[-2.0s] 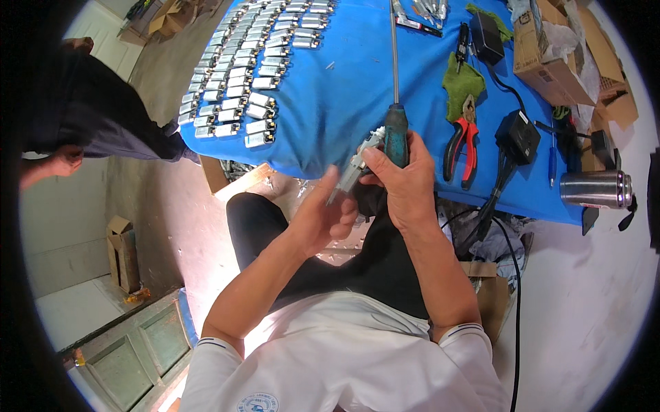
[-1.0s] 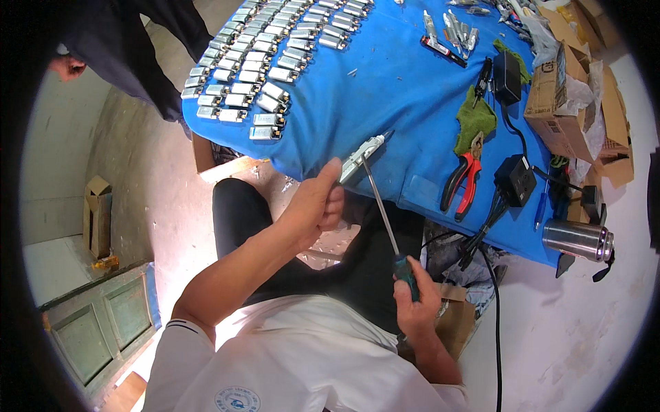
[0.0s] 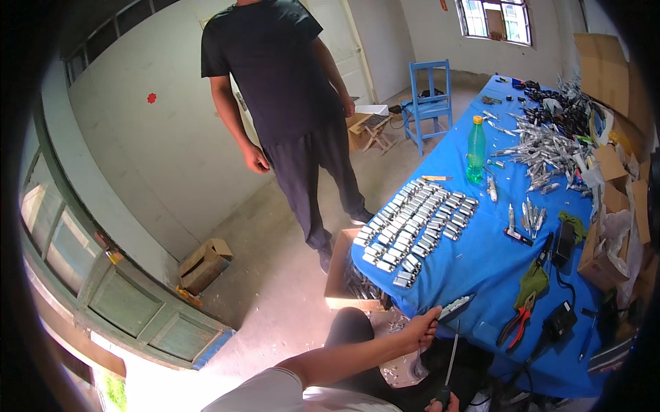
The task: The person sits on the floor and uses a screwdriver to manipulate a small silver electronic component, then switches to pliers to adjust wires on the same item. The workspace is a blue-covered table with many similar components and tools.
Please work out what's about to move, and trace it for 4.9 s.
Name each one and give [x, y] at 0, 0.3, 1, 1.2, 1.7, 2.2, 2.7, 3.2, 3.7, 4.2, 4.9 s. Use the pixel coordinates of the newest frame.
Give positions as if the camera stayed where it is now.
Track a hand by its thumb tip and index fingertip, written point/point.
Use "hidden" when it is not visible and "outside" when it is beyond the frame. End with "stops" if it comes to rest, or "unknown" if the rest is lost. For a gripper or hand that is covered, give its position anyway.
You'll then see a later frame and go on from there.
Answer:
green-handled screwdriver: [449, 375] [445, 382] [457, 371] [455, 371] [451, 370] [454, 371] [466, 363] [477, 354] [480, 348] stops
right hand: [436, 401]/[443, 390] [435, 410]/[447, 397] [450, 403]/[462, 387] [449, 402]/[461, 387] [446, 399]/[457, 384] [450, 399]/[460, 384] [468, 391]/[474, 376] [485, 383]/[488, 366] [491, 374]/[493, 357] [499, 367]/[501, 353] [496, 370]/[499, 354]

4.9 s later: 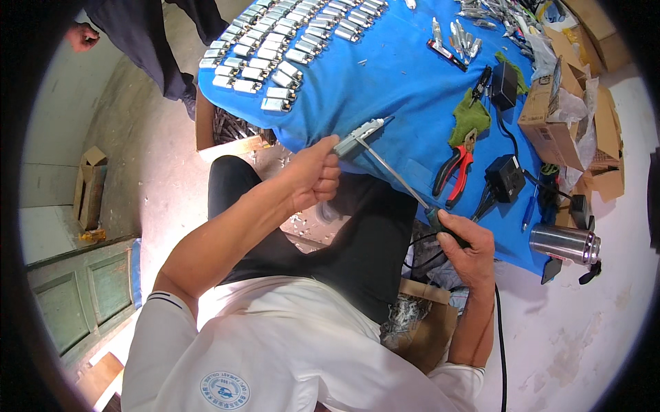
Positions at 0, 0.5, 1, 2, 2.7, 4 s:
green-handled screwdriver: [419, 200] [423, 200] [413, 207] [406, 210] stops
right hand: [440, 236]/[443, 215] [443, 235]/[445, 213] [433, 248]/[436, 224] [428, 245]/[430, 228] stops

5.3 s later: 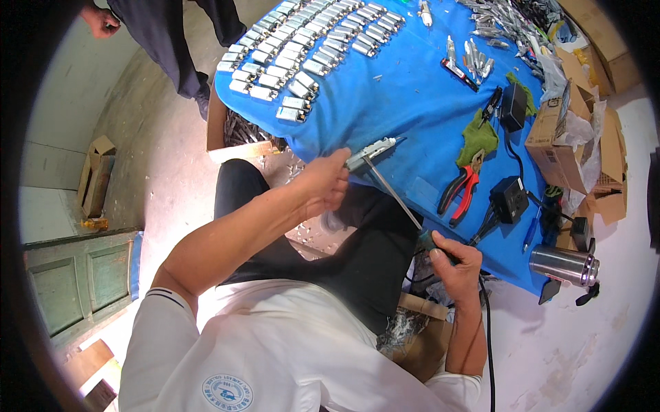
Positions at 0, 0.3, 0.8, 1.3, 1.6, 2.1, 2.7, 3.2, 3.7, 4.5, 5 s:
right hand: [433, 255]/[434, 238] [435, 247]/[427, 232] [423, 263]/[428, 246] [418, 262]/[423, 245] [421, 261]/[425, 246] [430, 257]/[429, 241] [426, 260]/[430, 245] [434, 251]/[431, 238] [432, 260]/[433, 244] [429, 260]/[431, 246] [436, 250]/[429, 238]

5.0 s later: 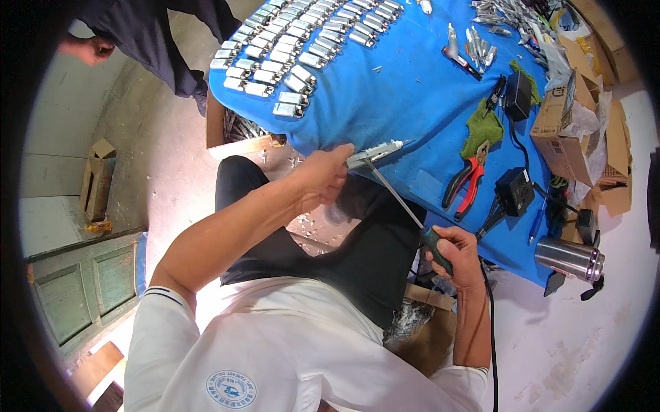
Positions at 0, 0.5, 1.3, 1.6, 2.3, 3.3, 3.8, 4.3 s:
green-handled screwdriver: [418, 222] [419, 225] [414, 221] [428, 221] [451, 122] stops
silver motor with white head and shaft: [382, 150] [382, 147] [379, 146] [380, 143] [374, 144] [351, 244] [362, 264] [370, 276]
gray plastic component frame: [359, 160] [360, 157] [358, 159] [359, 156] [342, 175] [334, 262] [340, 280] [350, 293]
left hand: [352, 146]/[329, 168] [353, 145]/[330, 167] [353, 144]/[329, 168] [351, 143]/[328, 167] [330, 158]/[306, 202] [325, 247]/[314, 271] [329, 270]/[321, 289] [339, 281]/[319, 301]
right hand: [441, 243]/[433, 231] [432, 257]/[436, 243] [436, 251]/[434, 236] [444, 256]/[445, 238] [440, 150]/[457, 139] [339, 267]/[339, 264] [350, 282]/[349, 281] [360, 292]/[358, 289]

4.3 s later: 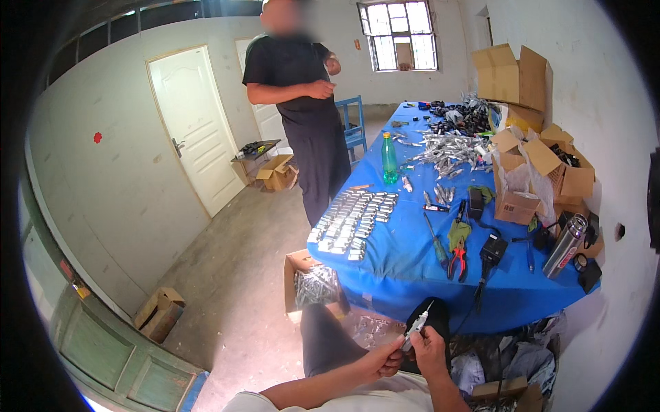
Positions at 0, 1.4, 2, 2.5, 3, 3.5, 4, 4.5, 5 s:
silver motor with white head and shaft: [418, 324] [421, 333] [422, 334] [415, 333] [406, 337] [411, 340] [411, 341] [408, 338] [406, 343]
gray plastic component frame: [408, 342] [406, 336] [404, 344] [406, 351] [397, 350] [402, 350] [416, 359] [414, 344] [415, 346]
left hand: [399, 336]/[389, 356] [396, 340]/[382, 362] [380, 326]/[378, 354] [404, 331]/[413, 346] [394, 331]/[407, 347] [404, 336]/[410, 349] [405, 336]/[408, 352] [402, 337]/[406, 357] [398, 342]/[396, 363]
right hand: [413, 334]/[413, 339] [422, 336]/[417, 338] [428, 335]/[417, 336] [418, 336]/[411, 327] [409, 344]/[409, 336] [407, 344]/[414, 349] [417, 346]/[417, 351] [408, 344]/[414, 341] [413, 351]/[415, 346]

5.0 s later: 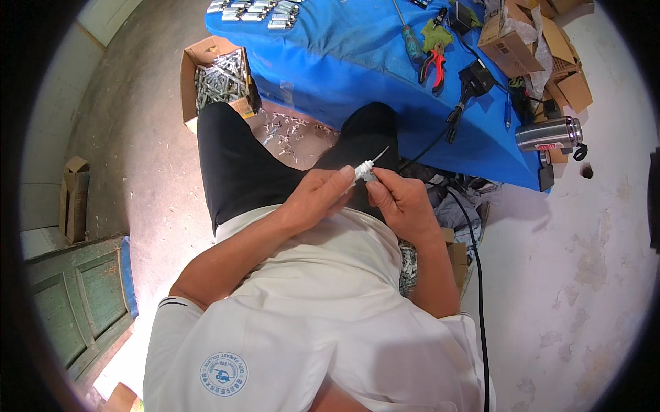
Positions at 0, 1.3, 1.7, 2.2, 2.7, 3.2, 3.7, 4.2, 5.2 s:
silver motor with white head and shaft: [358, 173] [356, 174] [358, 178] [361, 188] [361, 186] [362, 192] [327, 158] [341, 183] [345, 192]
gray plastic component frame: [371, 179] [375, 188] [378, 196] [388, 203] [375, 204] [387, 205] [414, 225] hidden hidden
left hand: [348, 170]/[340, 203] [358, 184]/[344, 193] [358, 188]/[341, 192] [360, 198]/[342, 197] [360, 196]/[344, 195] [362, 196]/[345, 196] [326, 162]/[315, 192] [330, 159]/[328, 202] [334, 167]/[330, 199]
right hand: [369, 187]/[369, 178] [373, 191]/[371, 186] [369, 200]/[374, 190] [382, 212]/[388, 197] [371, 207]/[370, 204] [387, 211]/[385, 214] [414, 231]/[417, 223] [370, 216]/[383, 193] [365, 199]/[366, 191]

